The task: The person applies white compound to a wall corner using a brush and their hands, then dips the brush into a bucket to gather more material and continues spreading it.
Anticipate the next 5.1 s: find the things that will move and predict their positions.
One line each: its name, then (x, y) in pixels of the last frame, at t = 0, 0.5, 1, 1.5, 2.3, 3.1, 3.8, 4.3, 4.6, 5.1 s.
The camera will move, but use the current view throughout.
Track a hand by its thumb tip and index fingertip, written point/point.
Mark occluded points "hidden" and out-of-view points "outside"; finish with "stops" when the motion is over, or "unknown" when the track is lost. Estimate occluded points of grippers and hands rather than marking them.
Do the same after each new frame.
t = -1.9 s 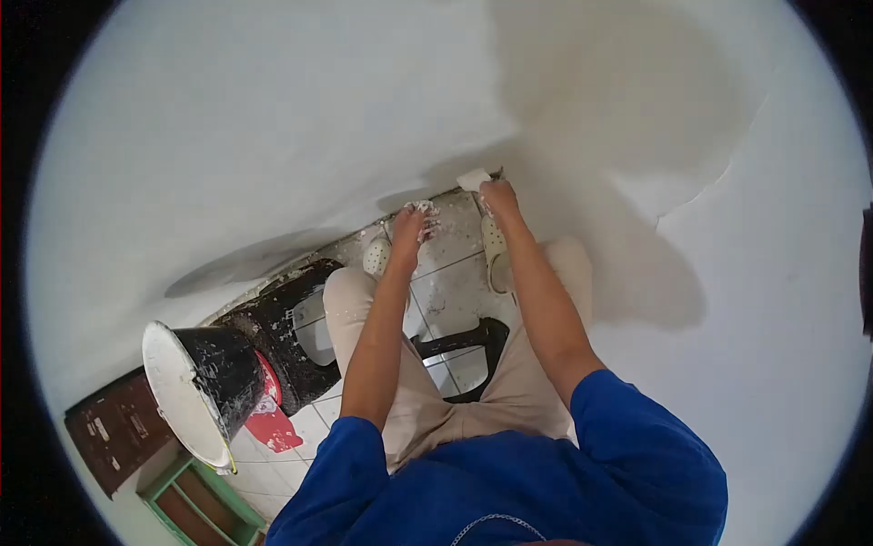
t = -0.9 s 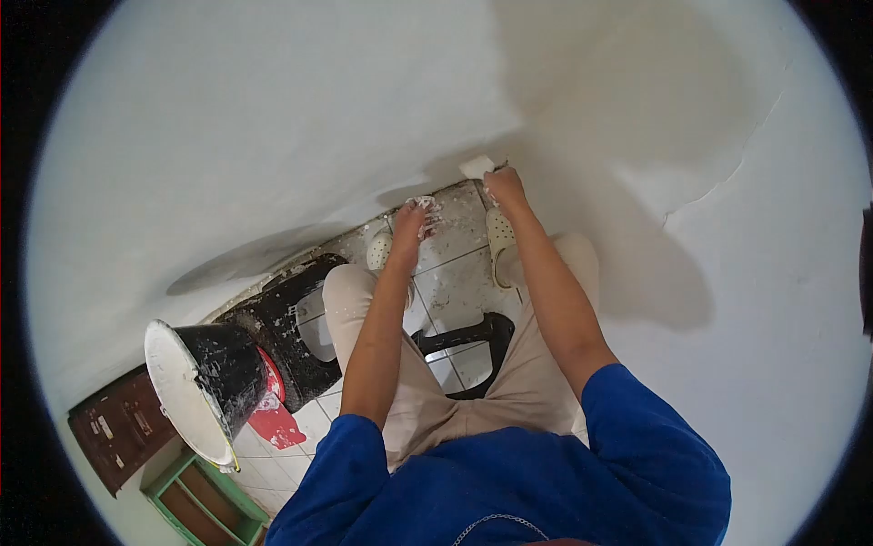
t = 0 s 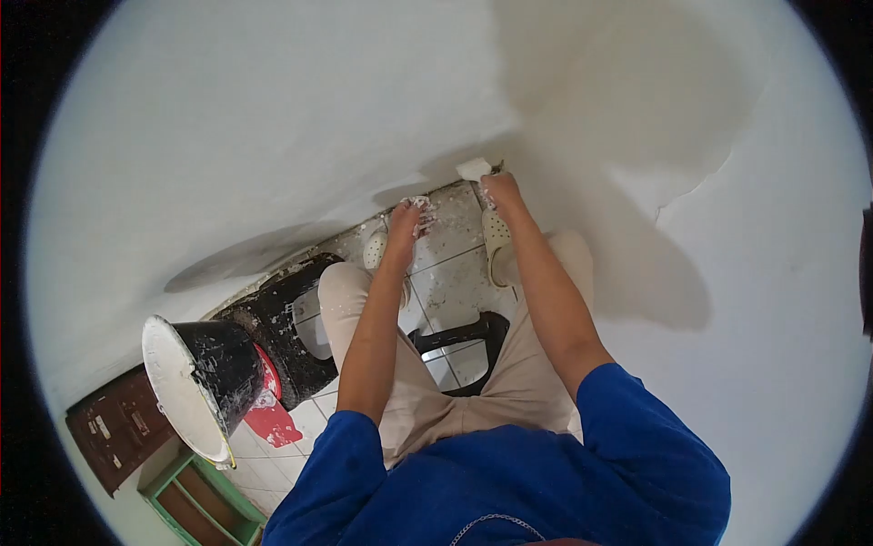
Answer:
white-coated paint brush: (477, 171) (464, 156) (505, 157) (488, 152) (501, 170) (533, 158) (524, 137) (528, 158) (523, 137) (515, 170)
left hand: (418, 206)/(420, 199) (408, 200)/(411, 194) (419, 207)/(422, 200) (431, 202)/(427, 194) (427, 205)/(430, 196) (437, 210)/(442, 205) (442, 203)/(447, 197) (440, 206)/(445, 200) (438, 205)/(444, 199) (441, 212)/(445, 207)
right hand: (482, 180)/(484, 188) (471, 169)/(469, 177) (511, 177)/(513, 174) (493, 161)/(497, 159) (502, 167)/(501, 172) (543, 174)/(538, 185) (532, 146)/(531, 158) (532, 162)/(532, 171) (526, 143)/(524, 153) (527, 181)/(531, 185)

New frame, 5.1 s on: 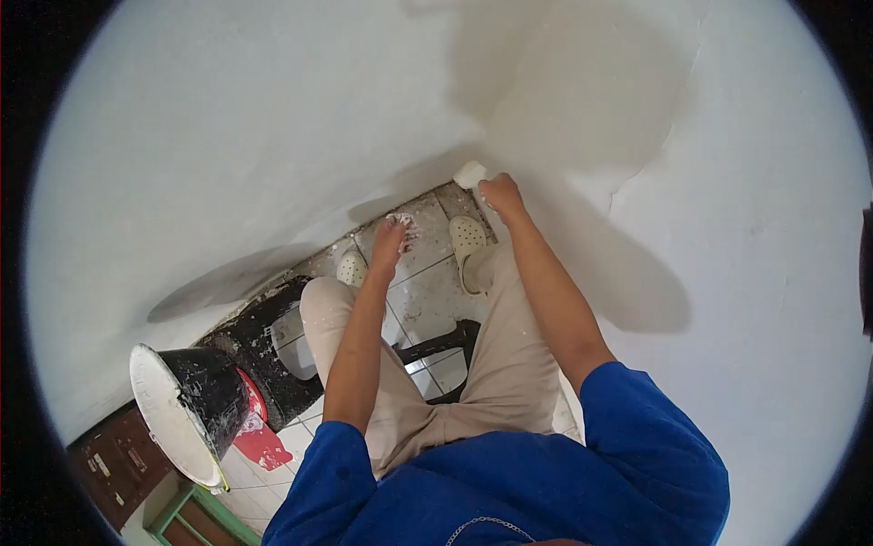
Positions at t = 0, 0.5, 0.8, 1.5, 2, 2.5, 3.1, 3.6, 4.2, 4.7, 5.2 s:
white-coated paint brush: (473, 176) (469, 152) (497, 146) (471, 156) (486, 170) (469, 161) (471, 178) (471, 156) (478, 166) (493, 138) (457, 186)
left hand: (403, 224)/(408, 219) (397, 216)/(392, 208) (394, 219)/(401, 214) (392, 216)/(397, 210) (389, 223)/(396, 218) (391, 217)/(396, 211) (392, 218)/(397, 214) (397, 216)/(397, 210) (395, 220)/(399, 214) stops
right hand: (485, 186)/(490, 189) (470, 160)/(471, 167) (508, 163)/(503, 173) (476, 170)/(485, 166) (507, 175)/(505, 184) (494, 176)/(494, 178) (485, 188)/(491, 192) (475, 171)/(484, 167) (489, 179)/(493, 188) (495, 159)/(506, 152) (465, 196)/(478, 196)

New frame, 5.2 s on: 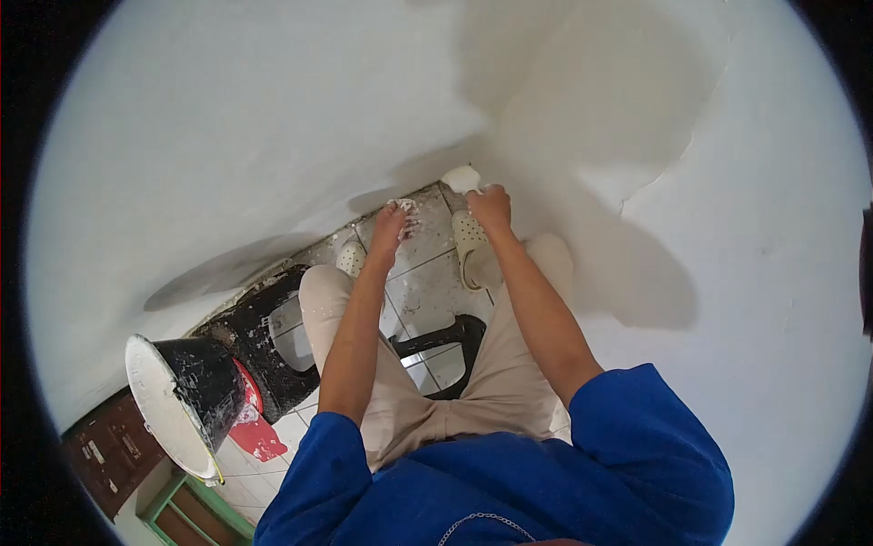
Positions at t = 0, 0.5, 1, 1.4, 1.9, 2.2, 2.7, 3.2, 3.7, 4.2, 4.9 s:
white-coated paint brush: (465, 180) (489, 137) (452, 175) (448, 159) (473, 176) (457, 168) (514, 125) (491, 118) (492, 154) (438, 265) (405, 286)
left hand: (403, 210)/(410, 207) (399, 207)/(401, 200) (401, 211)/(407, 205) (394, 208)/(399, 200) (398, 214)/(405, 208) (397, 209)/(403, 205) (400, 210)/(406, 205) (406, 210)/(409, 207) (372, 257)/(381, 244) (415, 306)/(424, 301) (386, 319)/(394, 309)
right hand: (473, 192)/(485, 192) (496, 160)/(497, 161) (455, 190)/(460, 194) (448, 170)/(452, 176) (476, 187)/(475, 191) (457, 177)/(460, 183) (519, 162)/(514, 166) (494, 144)/(486, 156) (505, 181)/(492, 198) (432, 300)/(422, 294) (381, 309)/(383, 313)

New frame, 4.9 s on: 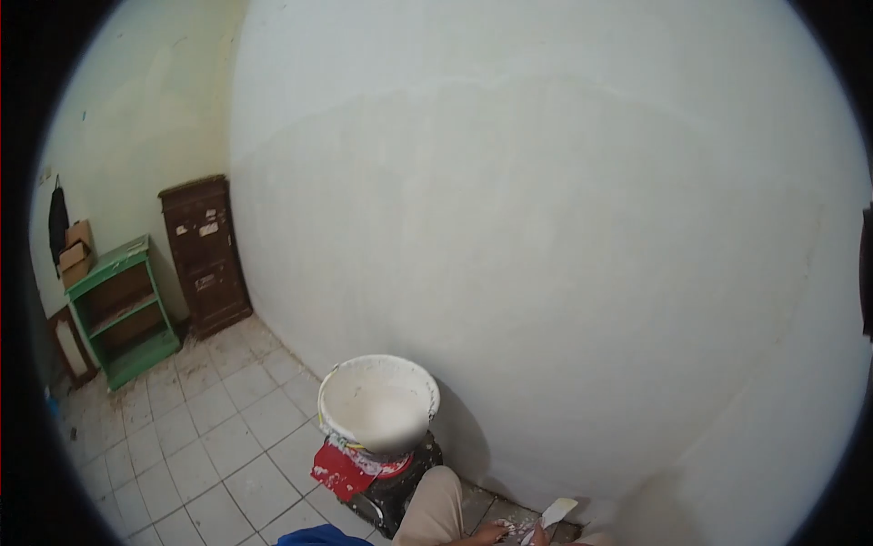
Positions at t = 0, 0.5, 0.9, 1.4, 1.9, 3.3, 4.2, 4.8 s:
white-coated paint brush: (555, 513) (579, 519) (579, 527) (572, 523) (580, 518) (578, 524) (564, 516) (550, 518)
left hand: (511, 528)/(514, 530) (543, 507)/(545, 507) (547, 509)/(548, 509) (551, 505)/(552, 504) (556, 502)/(555, 499) (554, 520)/(554, 515) (544, 541)/(547, 535) (539, 536)/(540, 530)
right hand: (534, 513)/(527, 518) (541, 498)/(534, 504) (543, 501)/(535, 507) (551, 497)/(543, 504) (551, 495)/(543, 502) (560, 528)/(551, 535) (548, 525)/(540, 527) (537, 525)/(528, 529)

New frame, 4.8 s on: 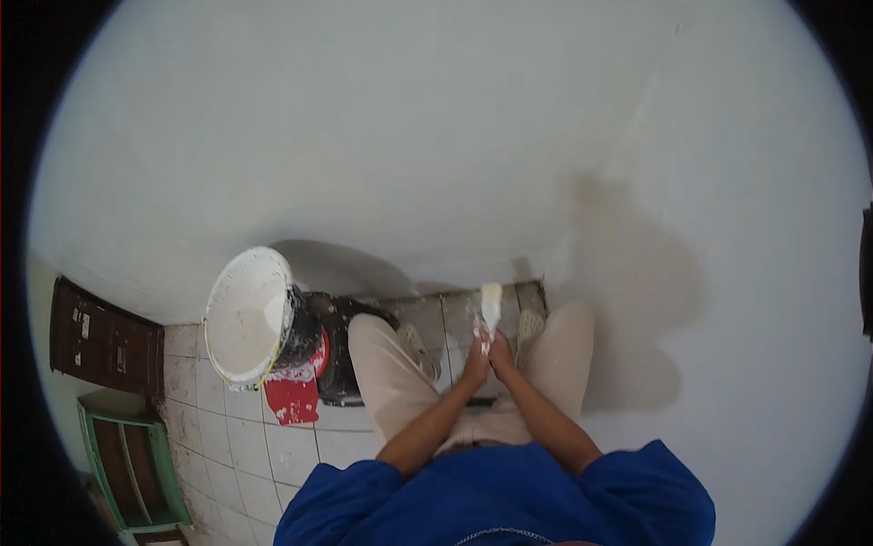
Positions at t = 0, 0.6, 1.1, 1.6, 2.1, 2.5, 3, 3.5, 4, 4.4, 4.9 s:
white-coated paint brush: (491, 310) (490, 307) (506, 311) (510, 305) (415, 297) (392, 274) (411, 282) (398, 268) (521, 297) (502, 295) (480, 313)
left hand: (491, 339)/(490, 328) (494, 347)/(484, 330) (497, 344)/(485, 327) (511, 353)/(501, 323) (377, 293)/(381, 288) (358, 289)/(363, 283) (371, 287)/(377, 281) (368, 288)/(373, 281) (415, 281)/(423, 284) (440, 304)/(439, 311) (433, 314)/(433, 316)
right hand: (483, 327)/(478, 334) (484, 327)/(483, 335) (496, 321)/(490, 329) (499, 319)/(494, 329) (420, 307)/(420, 316) (391, 282)/(392, 286) (416, 288)/(416, 294) (404, 277)/(402, 285) (518, 312)/(515, 317) (504, 306)/(501, 315) (483, 321)/(486, 331)

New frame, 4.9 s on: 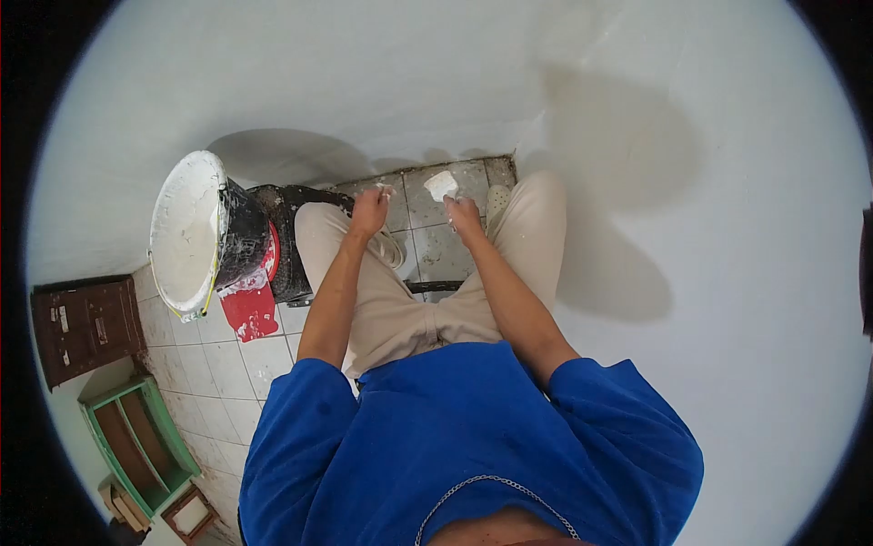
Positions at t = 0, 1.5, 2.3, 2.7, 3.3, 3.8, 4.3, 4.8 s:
white-coated paint brush: (443, 188) (159, 183) (213, 245) (215, 232) (186, 210) (197, 184) (235, 140) (475, 159)
left hand: (388, 191)/(389, 194) (177, 292)/(171, 288) (186, 297)/(174, 284) (185, 295)/(174, 284) (184, 298)/(171, 282) (184, 296)/(170, 281) (172, 285)/(167, 276) (440, 176)/(438, 165)
right hand: (447, 197)/(451, 208) (168, 180)/(180, 166) (207, 228)/(209, 224) (208, 217)/(207, 211) (190, 196)/(197, 181) (221, 181)/(218, 171) (256, 141)/(256, 154) (482, 173)/(474, 185)

